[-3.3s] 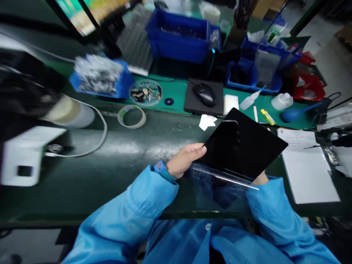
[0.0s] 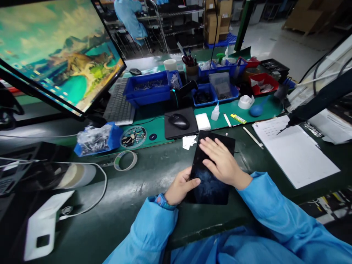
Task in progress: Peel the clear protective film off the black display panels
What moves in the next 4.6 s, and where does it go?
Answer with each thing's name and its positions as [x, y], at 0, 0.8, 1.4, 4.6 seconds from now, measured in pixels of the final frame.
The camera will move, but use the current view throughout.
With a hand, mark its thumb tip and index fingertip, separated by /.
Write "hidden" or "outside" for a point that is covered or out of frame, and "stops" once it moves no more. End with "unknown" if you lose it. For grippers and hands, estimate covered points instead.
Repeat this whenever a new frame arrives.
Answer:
black display panel: [212, 170] [193, 151] [124, 215] hidden
clear protective film: [212, 170] [193, 151] [124, 215] hidden
left hand: [203, 179]/[206, 170] [173, 161]/[179, 160] [143, 206]/[154, 201] unknown
right hand: [204, 160]/[197, 145] [212, 158]/[212, 151] [193, 188]/[191, 176] [284, 212]/[272, 205]

